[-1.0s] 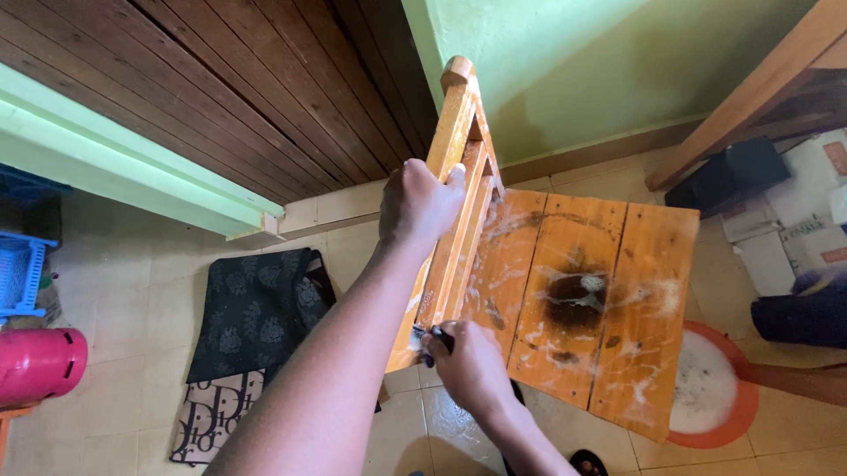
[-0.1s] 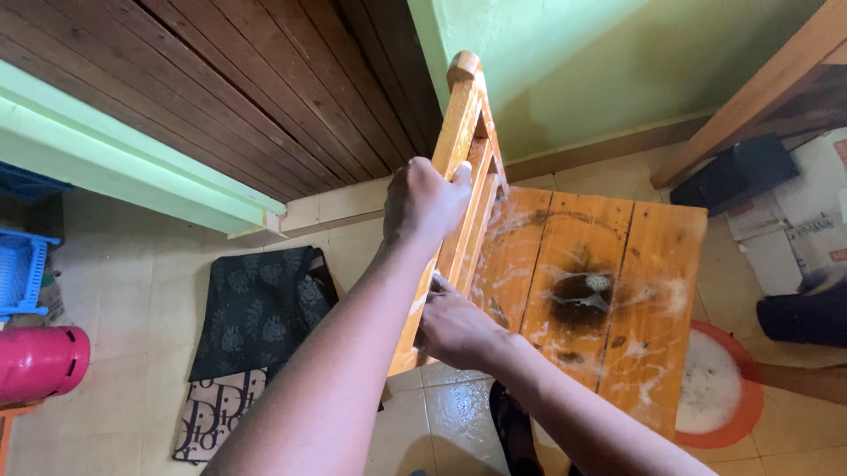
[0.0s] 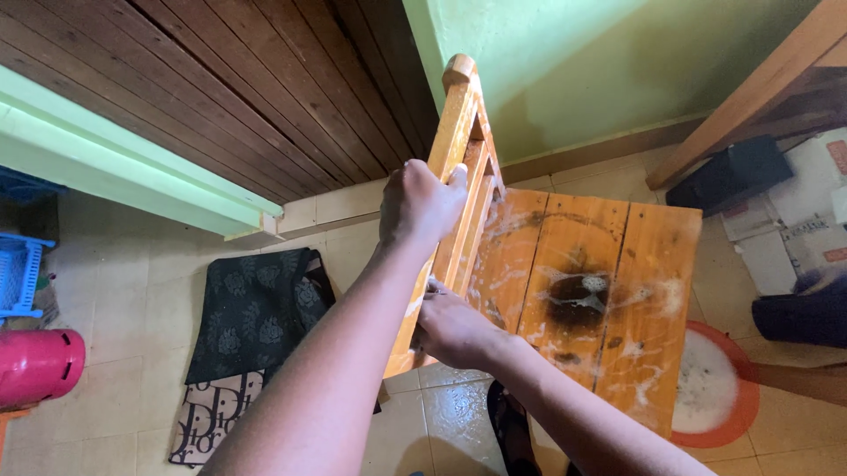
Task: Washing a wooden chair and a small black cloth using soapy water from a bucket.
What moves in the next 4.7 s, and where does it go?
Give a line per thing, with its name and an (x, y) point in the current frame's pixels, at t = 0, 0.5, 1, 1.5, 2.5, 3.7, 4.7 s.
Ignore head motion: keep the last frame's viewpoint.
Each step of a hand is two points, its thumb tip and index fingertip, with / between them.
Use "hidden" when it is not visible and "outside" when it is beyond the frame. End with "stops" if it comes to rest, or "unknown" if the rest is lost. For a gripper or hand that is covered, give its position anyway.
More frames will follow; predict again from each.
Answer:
small black cloth: (420, 338) (438, 340) (521, 343) (523, 280) (710, 301) (769, 389) (662, 342)
left hand: (460, 168)/(432, 185) (460, 168)/(429, 187) (455, 169)/(426, 189) (457, 168)/(432, 190) (577, 240)/(598, 199) (757, 402)/(746, 396) (655, 354)/(650, 353)
right hand: (420, 337)/(407, 323) (448, 308)/(429, 321) (544, 317)/(539, 319) (547, 262)/(538, 261) (716, 289)/(710, 283) (758, 382)/(761, 374) (670, 347)/(665, 342)

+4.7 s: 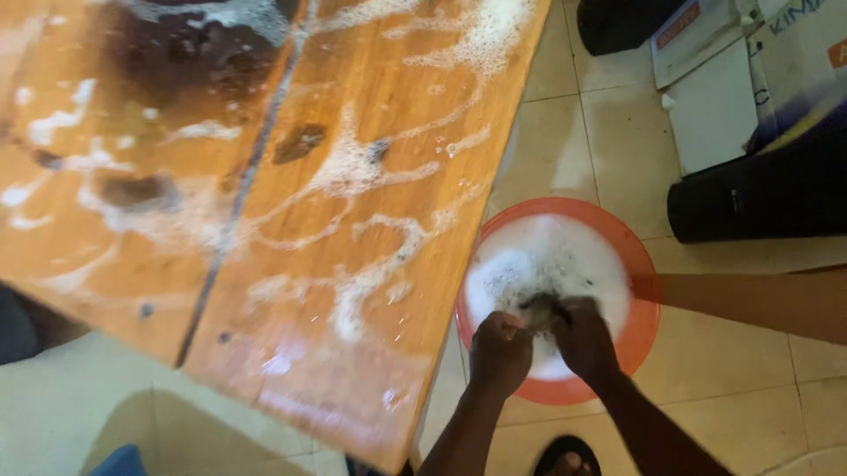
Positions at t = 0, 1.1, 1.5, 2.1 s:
small black cloth: (543, 312) (589, 371) outside outside
left hand: (522, 329)/(516, 326) (577, 372)/(590, 378) outside outside
right hand: (554, 322)/(550, 313) (620, 379)/(614, 382) (691, 415)/(592, 431) outside

